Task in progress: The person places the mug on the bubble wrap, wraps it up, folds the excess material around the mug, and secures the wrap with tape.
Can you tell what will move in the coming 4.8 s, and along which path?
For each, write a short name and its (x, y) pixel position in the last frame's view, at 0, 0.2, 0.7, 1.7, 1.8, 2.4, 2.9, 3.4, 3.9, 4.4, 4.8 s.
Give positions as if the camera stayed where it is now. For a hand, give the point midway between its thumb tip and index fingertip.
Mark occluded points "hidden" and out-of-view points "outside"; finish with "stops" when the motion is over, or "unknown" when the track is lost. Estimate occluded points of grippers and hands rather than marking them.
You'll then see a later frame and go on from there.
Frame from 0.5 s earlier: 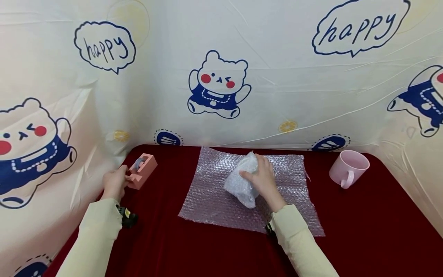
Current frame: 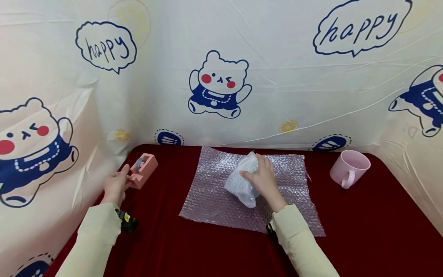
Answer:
left hand: (121, 171) (122, 174) (118, 179) (117, 176) (117, 178) (117, 182) (116, 185) (117, 186) (118, 183) (115, 184) (114, 187)

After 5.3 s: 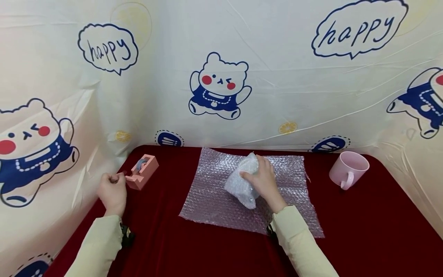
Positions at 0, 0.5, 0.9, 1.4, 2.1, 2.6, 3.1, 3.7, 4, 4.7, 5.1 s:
strip of clear tape: (113, 179) (167, 165) (211, 164) (230, 163) (236, 159) (239, 158) (240, 158) hidden hidden hidden hidden
left hand: (113, 178) (168, 162) (211, 164) (229, 164) (234, 162) (236, 162) (238, 164) (242, 165) stops

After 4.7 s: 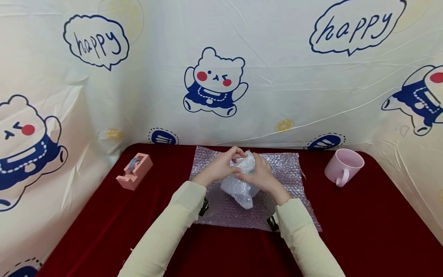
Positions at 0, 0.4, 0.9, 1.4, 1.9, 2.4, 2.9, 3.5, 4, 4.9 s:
right hand: (240, 163) (244, 154) (245, 157) (247, 159) (247, 159) (247, 159) (248, 159) (249, 160) stops

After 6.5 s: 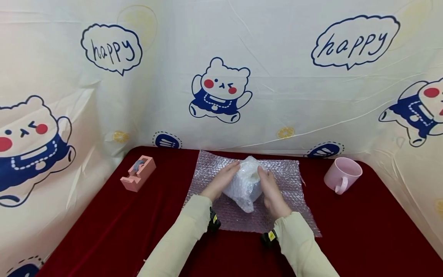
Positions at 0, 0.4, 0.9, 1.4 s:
bubble-wrapped white mug: (244, 185) (244, 185) (244, 183) (268, 184)
left hand: (233, 164) (233, 164) (234, 161) (250, 164)
right hand: (259, 170) (257, 170) (258, 165) (277, 166)

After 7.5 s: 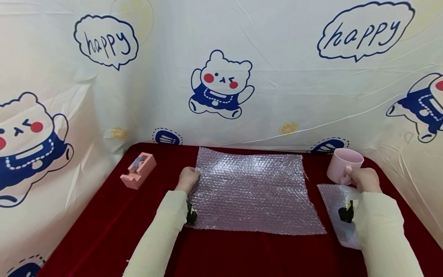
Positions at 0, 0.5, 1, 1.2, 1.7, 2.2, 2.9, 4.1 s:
pink mug: hidden hidden hidden (307, 158) (280, 172) (261, 174) (254, 176) (253, 176)

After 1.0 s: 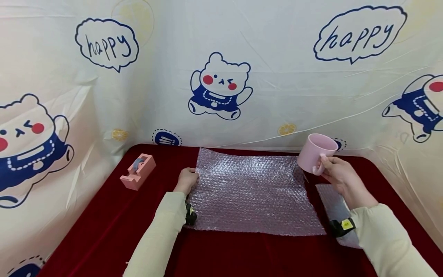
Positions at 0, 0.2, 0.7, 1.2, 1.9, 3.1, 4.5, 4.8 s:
pink mug: hidden (305, 158) (279, 172) (260, 174) (253, 176) stops
left hand: (189, 173) (189, 174) (189, 174) (189, 174) (190, 175) (191, 177) (191, 165) (193, 164)

